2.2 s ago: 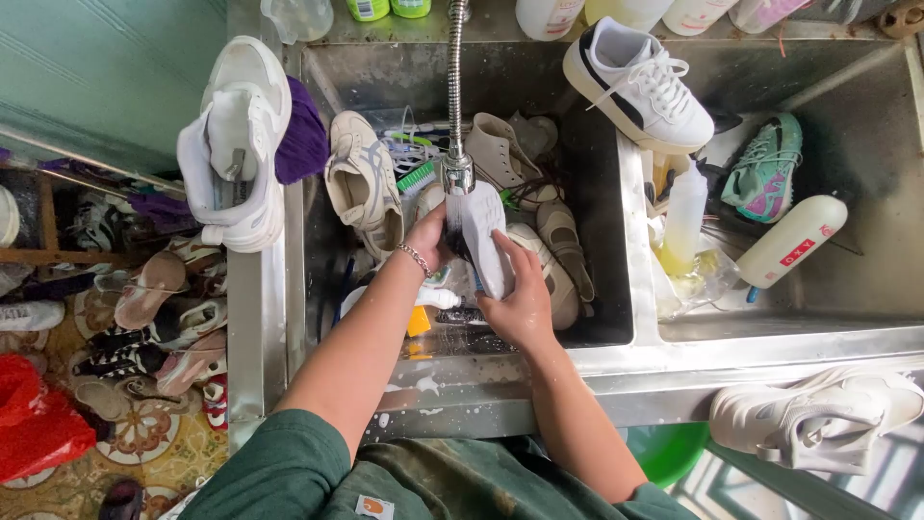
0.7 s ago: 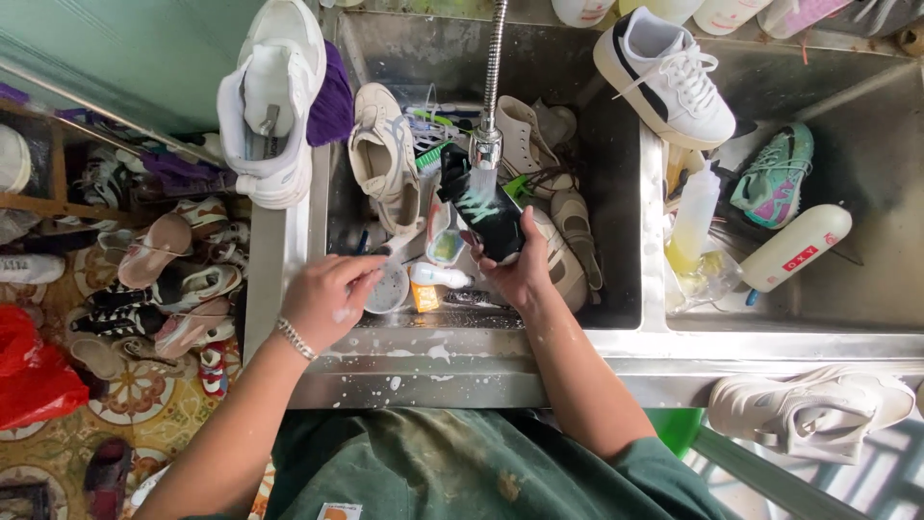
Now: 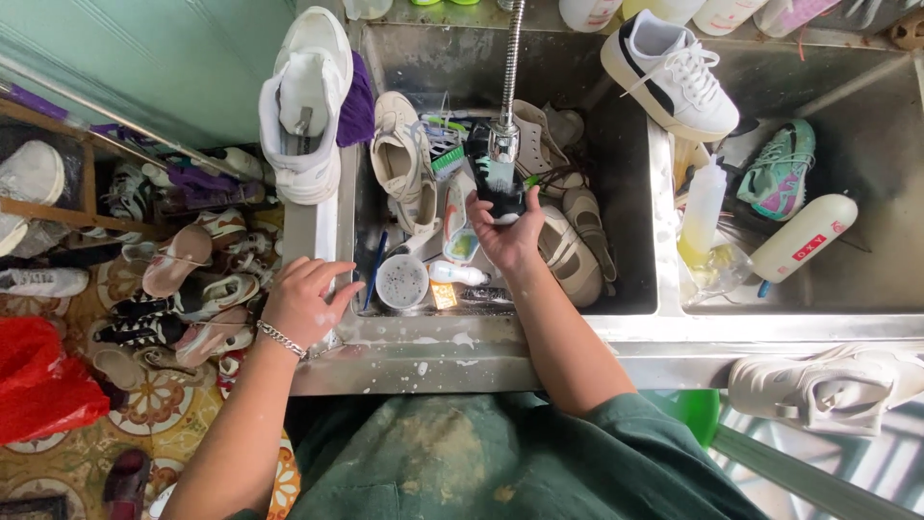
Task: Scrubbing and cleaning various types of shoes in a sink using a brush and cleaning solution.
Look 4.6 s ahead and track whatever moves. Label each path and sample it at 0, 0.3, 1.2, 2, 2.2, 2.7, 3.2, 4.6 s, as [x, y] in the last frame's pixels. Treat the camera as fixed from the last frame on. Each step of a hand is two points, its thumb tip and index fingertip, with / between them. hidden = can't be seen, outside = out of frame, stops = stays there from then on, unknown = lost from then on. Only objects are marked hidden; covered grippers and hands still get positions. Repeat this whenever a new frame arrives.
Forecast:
black sneaker with white sole and mint laces: [495, 176] [518, 213] [538, 250] [684, 508] [653, 478] hidden hidden hidden
left hand: [360, 286]/[354, 267] [358, 284]/[358, 268] [519, 220]/[523, 200] [509, 134]/[517, 159] [483, 153]/[487, 166] [409, 248]/[407, 244] [374, 263]/[364, 262] [365, 260]/[359, 258]
right hand: [539, 185]/[482, 193] [565, 221]/[506, 233] [516, 311]/[565, 253] outside [677, 471]/[666, 487] [701, 449]/[704, 448] [526, 218]/[521, 211] [575, 235]/[579, 208]

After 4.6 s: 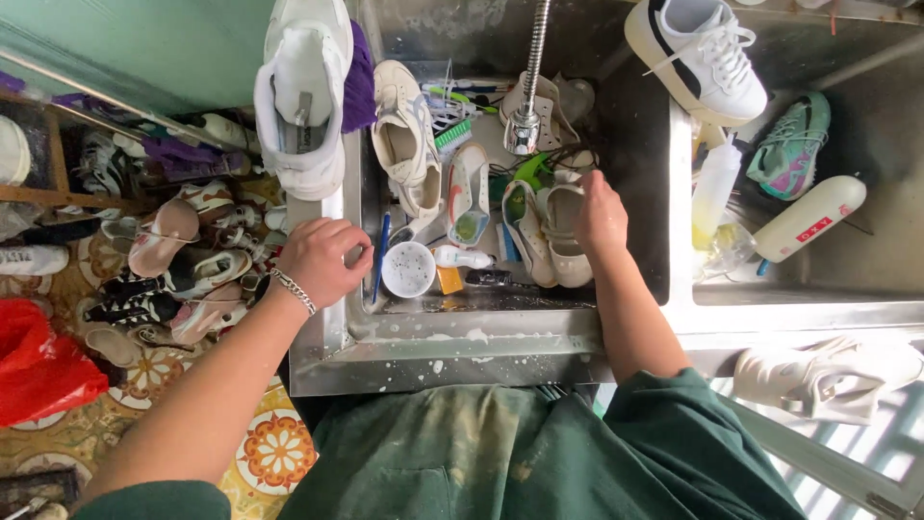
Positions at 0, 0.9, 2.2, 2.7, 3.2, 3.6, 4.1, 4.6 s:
beige shoe with brown treaded sole: [566, 235] [507, 223] [347, 305] [329, 316] [325, 309] [410, 287] [397, 279] [302, 306]
green spray bottle: [533, 172] [533, 172] [536, 183] [576, 198] [584, 277] [516, 354] [529, 377] [603, 247]
left hand: [368, 250]/[362, 248] [515, 298]/[468, 230] [304, 288]/[323, 257] [239, 288]/[285, 281] [241, 284]/[280, 276] [352, 248]/[391, 246] [303, 248]/[355, 238] [180, 290]/[228, 269]
right hand: [581, 214]/[586, 186] [520, 266]/[508, 277] [526, 191]/[539, 185] [550, 170]/[591, 159] [640, 242]/[605, 208] [475, 376]/[484, 351] [482, 418]/[477, 351] [593, 222]/[609, 193]

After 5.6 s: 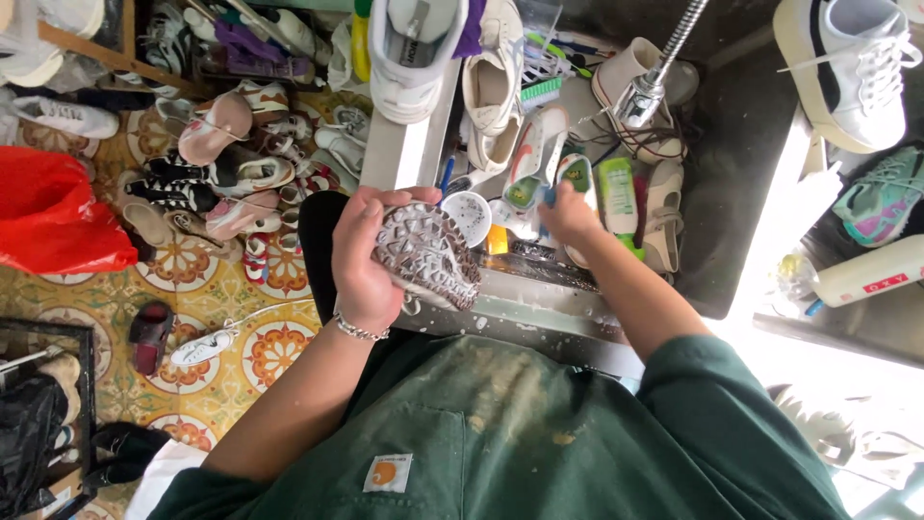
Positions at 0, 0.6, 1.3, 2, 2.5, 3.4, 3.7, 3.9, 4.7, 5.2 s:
beige shoe with brown treaded sole: [424, 256] [499, 241] [490, 266] [492, 274] [464, 286] [429, 326] [438, 331] [432, 336] [437, 334] [436, 344]
blue scrub brush: [547, 202] [507, 281] [546, 245] [525, 279] [491, 296] [502, 297] [521, 281] [501, 305] [509, 291] [480, 308]
left hand: [374, 202]/[406, 204] [474, 199]/[493, 210] [462, 214]/[476, 230] [474, 228]/[492, 242] [424, 255]/[442, 264] [422, 333]/[376, 286] [437, 343]/[408, 291] [430, 346]/[404, 298] [431, 340]/[407, 296] [382, 316]/[421, 299]
right hand: [534, 213]/[558, 204] [479, 305]/[508, 264] [521, 241]/[534, 212] [501, 286]/[513, 252] [471, 313]/[479, 278] [490, 316]/[489, 284] [509, 293]/[507, 264] [491, 321]/[485, 294] [502, 307]/[500, 275] [465, 336]/[461, 298]

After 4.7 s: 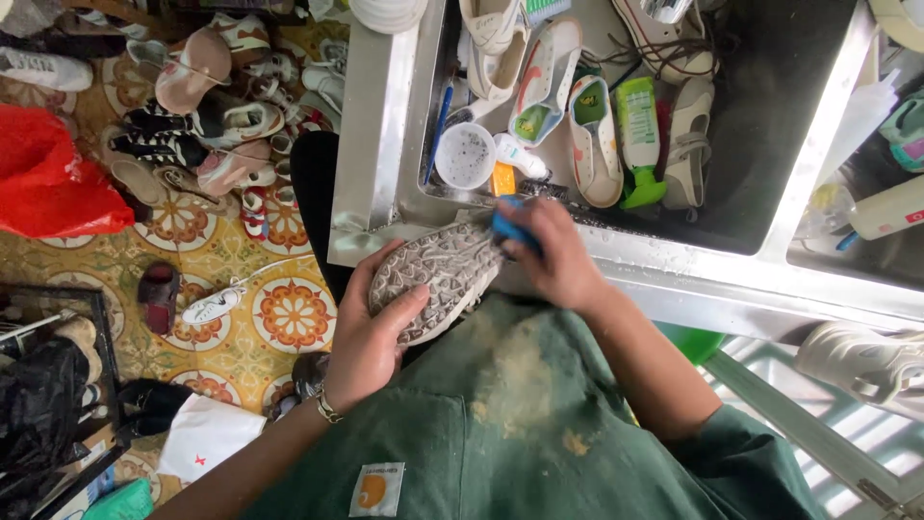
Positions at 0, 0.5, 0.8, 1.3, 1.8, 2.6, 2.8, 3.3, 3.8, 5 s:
beige shoe with brown treaded sole: [436, 277] [436, 289] [438, 280] [448, 277] [456, 262] [407, 267] [405, 266] [505, 247] [498, 262] [492, 264]
blue scrub brush: [514, 227] [482, 246] [474, 232] [462, 268] [462, 328] [560, 250] [580, 235] [623, 201] [543, 217] [535, 274]
left hand: [428, 283]/[402, 238] [376, 261]/[418, 241] [398, 241]/[421, 237] [417, 227]/[443, 220] [406, 235]/[426, 230] [334, 256]/[355, 238] [327, 263]/[354, 242] [476, 256]/[489, 198] [463, 219]/[496, 204] [456, 228]/[485, 215]
right hand: [507, 247]/[504, 211] [467, 279]/[460, 238] [464, 264]/[455, 226] [469, 311]/[444, 269] [466, 357]/[440, 331] [458, 165]/[462, 170] [464, 172]/[464, 169] [702, 194]/[622, 175] [561, 182]/[566, 200] [545, 232]/[550, 257]

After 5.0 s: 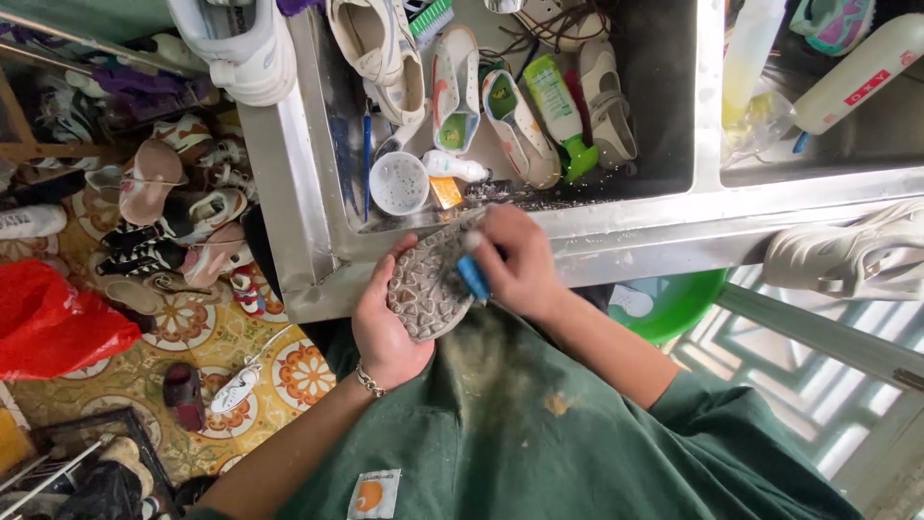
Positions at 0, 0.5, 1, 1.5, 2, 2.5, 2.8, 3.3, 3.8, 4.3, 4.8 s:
beige shoe with brown treaded sole: [435, 279] [447, 264] [447, 265] [439, 266] [438, 271] [439, 265] [443, 260] [449, 271] [441, 277] [447, 275] [461, 275]
blue scrub brush: [474, 276] [450, 343] [459, 345] [449, 337] [445, 333] [447, 322] [444, 360] [466, 341] [481, 246] [504, 220] [524, 200]
left hand: [389, 257]/[415, 236] [396, 248]/[424, 229] [397, 255]/[415, 237] [416, 256]/[424, 245] [418, 253]/[437, 238] [419, 250]/[435, 226] [410, 240]/[427, 213] [399, 251]/[413, 233] [389, 249]/[417, 229] [380, 253]/[421, 229] [457, 305]/[448, 227]
right hand: [469, 235]/[485, 256] [433, 301]/[456, 314] [448, 302]/[461, 317] [438, 294]/[438, 305] [430, 293]/[447, 299] [441, 280]/[448, 289] [423, 330]/[435, 328] [454, 299]/[462, 310] [487, 207]/[503, 227] [516, 187]/[531, 210] [539, 172]/[549, 191]

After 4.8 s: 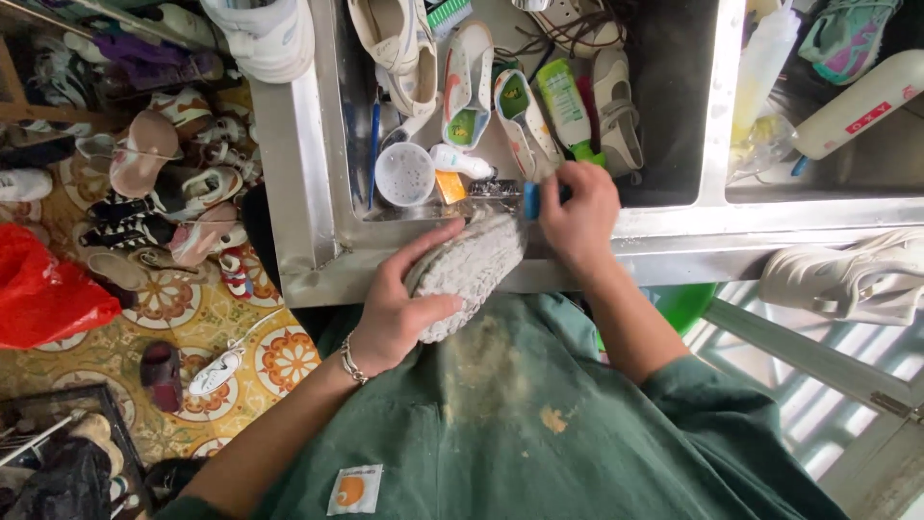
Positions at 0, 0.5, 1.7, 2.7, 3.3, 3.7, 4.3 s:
beige shoe with brown treaded sole: [466, 270] [466, 273] [468, 274] [466, 276] [463, 255] [451, 245] [434, 261]
blue scrub brush: [531, 201] [526, 233] [489, 306] [494, 246] [460, 348] [481, 278] [498, 217]
left hand: [460, 300]/[457, 222] [455, 321]/[465, 228] [473, 315]/[483, 231] [425, 215]/[478, 203] [445, 202]/[477, 192] [387, 204]/[437, 183] [359, 201]/[410, 207]
right hand: [549, 174]/[557, 194] [532, 196]/[530, 217] [490, 259]/[497, 275] [503, 197]/[499, 218] [459, 310]/[462, 310] [495, 234]/[481, 248] [508, 187]/[515, 206]

